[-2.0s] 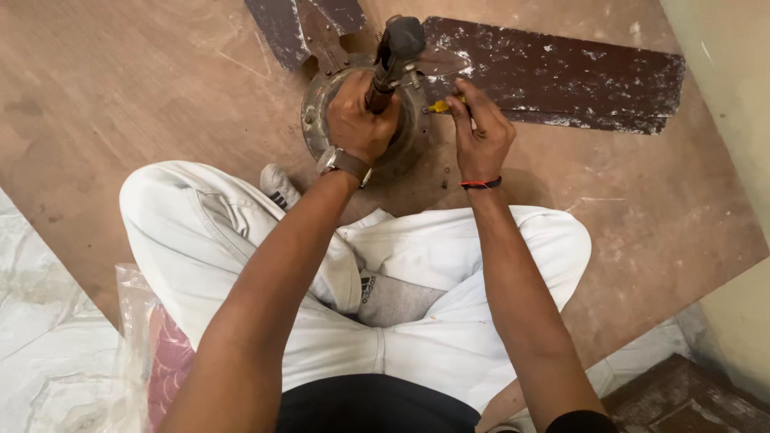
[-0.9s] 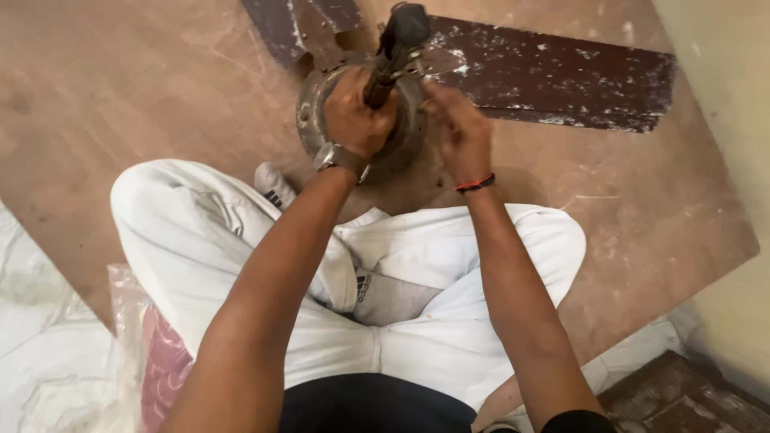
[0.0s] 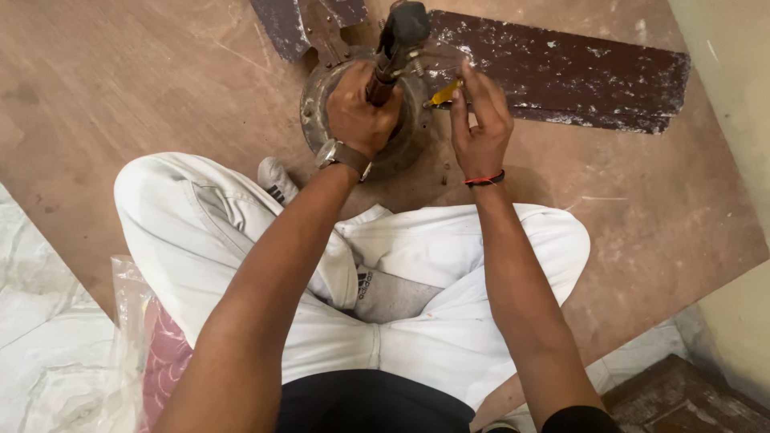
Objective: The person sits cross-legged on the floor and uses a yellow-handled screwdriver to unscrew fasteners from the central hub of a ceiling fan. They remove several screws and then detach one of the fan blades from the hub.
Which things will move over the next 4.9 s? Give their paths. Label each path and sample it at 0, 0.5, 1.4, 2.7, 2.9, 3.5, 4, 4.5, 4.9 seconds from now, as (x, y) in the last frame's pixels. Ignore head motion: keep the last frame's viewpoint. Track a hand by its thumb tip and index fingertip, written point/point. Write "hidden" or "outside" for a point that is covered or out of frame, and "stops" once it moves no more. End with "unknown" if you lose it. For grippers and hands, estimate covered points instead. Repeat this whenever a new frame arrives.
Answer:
right hand: (457, 92)/(463, 62) (459, 94)/(461, 66) (452, 98)/(456, 75) stops

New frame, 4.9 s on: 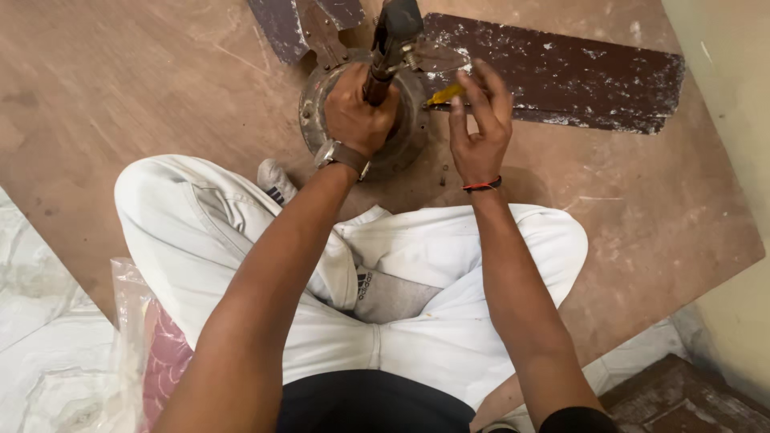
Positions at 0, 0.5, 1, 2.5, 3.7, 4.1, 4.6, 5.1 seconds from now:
right hand: (457, 101)/(460, 78) (452, 101)/(459, 80) (464, 100)/(462, 79) (452, 98)/(458, 71) (427, 107)/(428, 96) (425, 107)/(430, 96) (427, 110)/(426, 96) (425, 108)/(433, 95)

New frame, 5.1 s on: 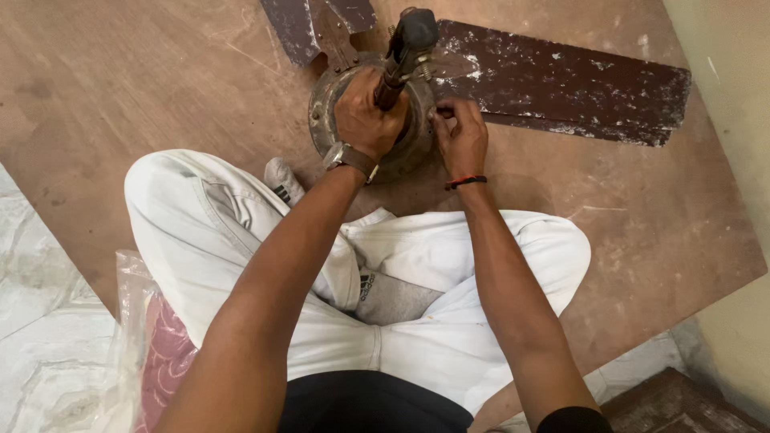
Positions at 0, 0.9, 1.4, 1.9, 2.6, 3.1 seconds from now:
yellow-handled screwdriver: hidden hidden (431, 178) (431, 161) (481, 162) (493, 163)
ceiling fan hub with downrod: (373, 117) (372, 118) (371, 116) (373, 96) (371, 92) (365, 95)
brown paint-flecked fan blade: (558, 79) (558, 79) (558, 79) (558, 79) (570, 88) (588, 100)
small metal screw: (433, 112) (442, 166) hidden hidden (454, 179) (454, 179)
left hand: (402, 88)/(392, 80) (403, 88)/(393, 82) (396, 90)/(386, 84) (390, 56)/(382, 63) (387, 56)/(379, 57) (385, 60)/(377, 64)
right hand: (433, 114)/(440, 101) (447, 164)/(450, 153) (406, 171)/(411, 178) (403, 148)/(409, 151) (510, 111)/(499, 122) (531, 128)/(528, 130)

